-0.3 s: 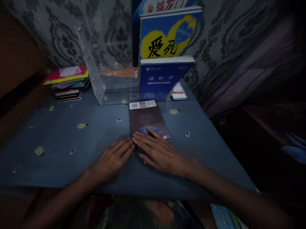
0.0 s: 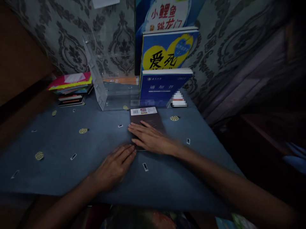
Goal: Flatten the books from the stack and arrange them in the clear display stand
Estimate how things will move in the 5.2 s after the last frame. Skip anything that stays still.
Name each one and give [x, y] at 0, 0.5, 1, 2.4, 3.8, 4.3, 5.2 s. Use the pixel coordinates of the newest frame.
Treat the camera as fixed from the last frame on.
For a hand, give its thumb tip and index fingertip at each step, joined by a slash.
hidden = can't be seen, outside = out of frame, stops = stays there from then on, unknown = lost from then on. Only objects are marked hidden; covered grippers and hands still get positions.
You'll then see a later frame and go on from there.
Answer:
blue paperback with gold title and brown back: [147, 127] [149, 129] [151, 147] [150, 129] [148, 132] stops
left hand: [127, 160]/[138, 153] [130, 158]/[138, 149] [135, 181]/[140, 164] [135, 115]/[133, 107] [135, 122]/[136, 114] [140, 122]/[138, 113] [153, 119]/[155, 112]
right hand: [132, 141]/[125, 131] [140, 121]/[137, 112] [141, 145]/[140, 127] [168, 127]/[164, 132] [157, 122]/[150, 116] [156, 122]/[151, 116] [160, 117]/[156, 105]

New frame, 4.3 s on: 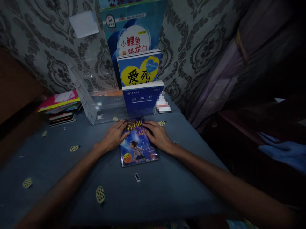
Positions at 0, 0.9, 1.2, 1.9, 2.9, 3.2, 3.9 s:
left hand: [129, 131]/[128, 123] [141, 127]/[143, 120] [142, 126]/[144, 119] [143, 129]/[146, 123] [143, 135]/[149, 130] [144, 140]/[151, 134] [146, 149]/[153, 142]
right hand: [145, 130]/[139, 124] [147, 124]/[142, 113] [149, 124]/[143, 114] [151, 134]/[141, 127] [157, 143]/[143, 138] [158, 146]/[144, 141] [163, 155]/[147, 149]

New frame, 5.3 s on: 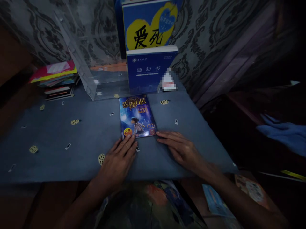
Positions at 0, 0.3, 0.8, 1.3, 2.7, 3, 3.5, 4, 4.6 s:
blue paperback with gold title and brown back: [137, 116] [137, 116] [137, 116] [137, 117] [145, 94] [154, 51] [155, 50] [152, 52] [149, 71]
left hand: [133, 154]/[140, 143] [127, 154]/[134, 140] [127, 126]/[129, 117] [124, 105]/[120, 98] [134, 100]/[134, 94] [132, 66]/[132, 55] [136, 61]/[135, 54] [134, 65]/[134, 59] [133, 77]/[132, 71]
right hand: [167, 143]/[154, 141] [162, 142]/[151, 135] [150, 120]/[142, 117] [145, 113]/[141, 107] [161, 97]/[159, 94] [172, 56]/[170, 55] [170, 52]/[171, 52] [168, 53]/[168, 52] [162, 71]/[163, 63]

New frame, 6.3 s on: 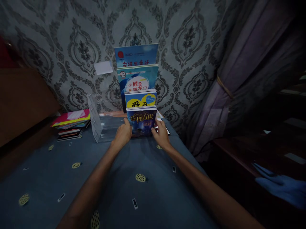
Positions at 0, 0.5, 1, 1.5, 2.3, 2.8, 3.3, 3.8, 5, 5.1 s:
left hand: [130, 126]/[127, 122] [129, 127]/[128, 123] [130, 127]/[128, 123] [128, 128]/[128, 122] [128, 129]/[128, 122] [129, 127]/[128, 122] [128, 128]/[128, 128] [129, 130]/[128, 127] [99, 117]/[100, 122] [88, 116]/[88, 121]
right hand: [152, 128]/[152, 117] [152, 128]/[152, 117] [152, 127]/[152, 115] [152, 128]/[152, 115] [152, 128]/[152, 117] [152, 130]/[154, 118] [152, 132]/[152, 123] [152, 133]/[152, 124] [134, 147]/[142, 154] [131, 151]/[140, 157]

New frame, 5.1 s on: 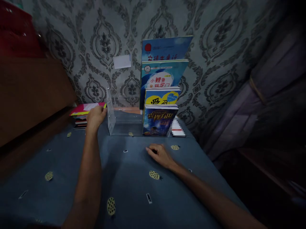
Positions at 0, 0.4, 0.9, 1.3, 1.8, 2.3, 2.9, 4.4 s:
thin pink book: [87, 109] [87, 109] [87, 109] [87, 109] [90, 108] [90, 108] [89, 109] [86, 121]
left hand: [107, 108]/[105, 113] [101, 109]/[97, 108] [103, 110]/[99, 111] [102, 110]/[98, 110] [103, 110]/[99, 109] [100, 114]/[96, 112] [99, 113]/[96, 112] [85, 136]/[92, 125]

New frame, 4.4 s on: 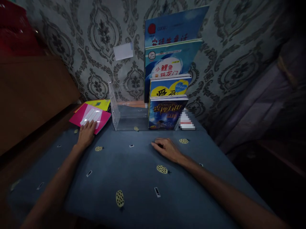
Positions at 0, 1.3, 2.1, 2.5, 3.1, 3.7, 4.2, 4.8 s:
thin pink book: [90, 118] [94, 147] [106, 164] [133, 171] [158, 169] stops
left hand: [91, 132]/[97, 122] [88, 141]/[86, 134] [106, 145]/[106, 137] [135, 152]/[137, 142] [153, 145]/[155, 139] [149, 144]/[151, 140] [147, 144]/[143, 140] [147, 144]/[152, 138]
right hand: [151, 142]/[161, 149] [151, 143]/[161, 150] [151, 143]/[160, 150] [152, 142]/[159, 149] [156, 141]/[153, 141] [156, 144]/[150, 141] [161, 145]/[156, 138] [164, 139]/[159, 133]

